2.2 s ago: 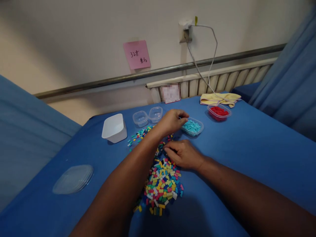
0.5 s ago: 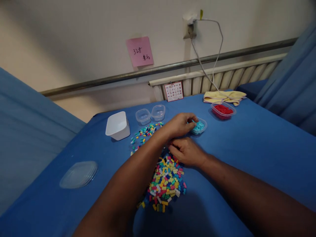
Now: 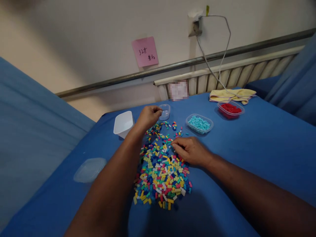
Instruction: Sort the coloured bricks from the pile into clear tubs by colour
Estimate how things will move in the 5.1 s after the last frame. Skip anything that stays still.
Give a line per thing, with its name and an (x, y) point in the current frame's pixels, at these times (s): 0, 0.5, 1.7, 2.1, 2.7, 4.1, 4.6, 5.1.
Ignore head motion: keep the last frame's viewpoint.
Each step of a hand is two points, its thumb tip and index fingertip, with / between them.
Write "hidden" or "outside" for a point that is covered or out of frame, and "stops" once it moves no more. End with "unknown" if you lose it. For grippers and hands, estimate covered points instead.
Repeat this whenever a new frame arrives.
pile of mixed coloured bricks: (162, 170) (162, 170) (162, 170) (162, 170) (162, 170) (168, 174) (166, 171) (166, 171)

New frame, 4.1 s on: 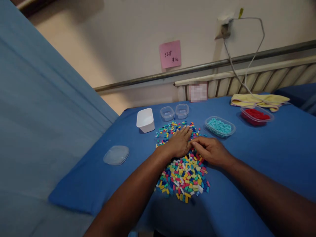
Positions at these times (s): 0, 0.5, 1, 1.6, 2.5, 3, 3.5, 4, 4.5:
left hand: (195, 143)/(193, 131) (166, 128)/(169, 127) (165, 130)/(167, 130) (164, 130)/(167, 131) (209, 116)/(210, 115) (174, 130)/(177, 130) (172, 131)/(178, 130) (174, 132)/(175, 131) (201, 123)/(199, 123)

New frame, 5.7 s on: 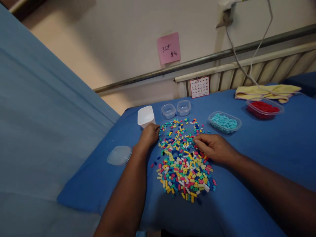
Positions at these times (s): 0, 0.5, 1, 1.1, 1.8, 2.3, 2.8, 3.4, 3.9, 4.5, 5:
light blue brick: hidden hidden (165, 126) (175, 123) hidden hidden hidden hidden hidden hidden hidden
left hand: (159, 130)/(162, 130) (160, 132)/(162, 133) (164, 129)/(165, 129) (175, 126)/(175, 126) (200, 108)/(201, 107) (160, 126)/(163, 125) (164, 128)/(166, 128) (167, 130)/(168, 131) (169, 131)/(171, 132) (170, 131)/(172, 130) (211, 113)/(214, 109)

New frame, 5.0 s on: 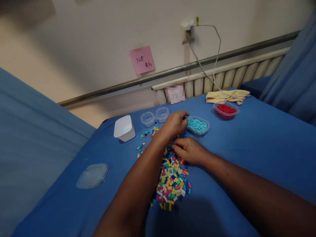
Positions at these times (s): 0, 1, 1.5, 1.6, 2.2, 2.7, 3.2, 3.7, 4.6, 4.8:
pile of mixed coloured bricks: (171, 175) (171, 175) (171, 175) (171, 175) (171, 175) (171, 175) (164, 173) (162, 177) stops
left hand: (185, 121)/(188, 117) (142, 140)/(143, 140) (146, 137)/(146, 135) (145, 138)/(146, 136) (155, 133)/(156, 132) (177, 118)/(178, 120) (160, 146)/(157, 136) (141, 147)/(144, 140) (134, 141)/(132, 153) (135, 141)/(133, 153)
right hand: (173, 147)/(176, 153) (173, 150)/(175, 156) (173, 150)/(176, 156) (173, 149)/(176, 156) (173, 148)/(174, 154) (173, 148)/(175, 154) (173, 148)/(175, 155) (175, 149)/(173, 150) (159, 143)/(157, 143) (156, 153)/(152, 154)

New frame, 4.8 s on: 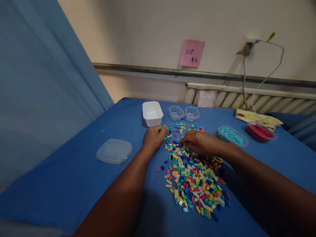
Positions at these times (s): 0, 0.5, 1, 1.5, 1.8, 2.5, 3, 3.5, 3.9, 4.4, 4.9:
pile of mixed coloured bricks: (194, 174) (194, 174) (194, 174) (194, 174) (194, 174) (194, 174) (194, 174) (194, 174) (194, 174) (194, 174) (193, 162)
left hand: (166, 126)/(161, 137) (166, 126)/(161, 137) (166, 127)/(161, 137) (166, 126)/(161, 137) (166, 125)/(160, 136) (167, 127)/(162, 137) (167, 127)/(163, 138) (164, 124)/(159, 136) (159, 121)/(162, 134) (164, 123)/(164, 135) (164, 123)/(164, 134)
right hand: (186, 145)/(180, 145) (193, 127)/(188, 124) (185, 125)/(182, 124) (232, 128)/(225, 125) (228, 125)/(223, 123) (185, 125)/(182, 123) (179, 126)/(179, 127) (194, 126)/(194, 127) (237, 127)/(234, 127) (235, 153)/(227, 145) outside/(184, 188)

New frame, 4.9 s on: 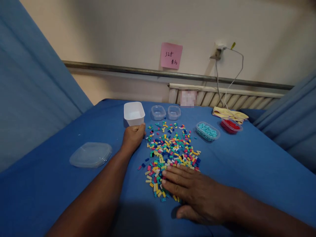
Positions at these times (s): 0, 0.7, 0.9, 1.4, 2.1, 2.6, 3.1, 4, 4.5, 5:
pile of mixed coloured bricks: (172, 159) (172, 165) (172, 166) (173, 159) (171, 165) (172, 165) (174, 162) stops
left hand: (145, 124)/(145, 135) (145, 125)/(146, 136) (146, 125)/(146, 137) (146, 125)/(146, 137) (144, 125)/(145, 136) (143, 125)/(145, 133) (145, 127)/(146, 128) (159, 124)/(158, 127) (156, 125)/(156, 125) (158, 134)/(157, 134)
right hand: (179, 226)/(161, 184) (161, 152)/(161, 137) (170, 157)/(170, 140) (146, 191)/(144, 159) (172, 152)/(171, 137) (188, 171)/(178, 150) (198, 154)/(187, 145) (202, 141)/(203, 153) (203, 141)/(205, 153) (203, 145)/(196, 150)

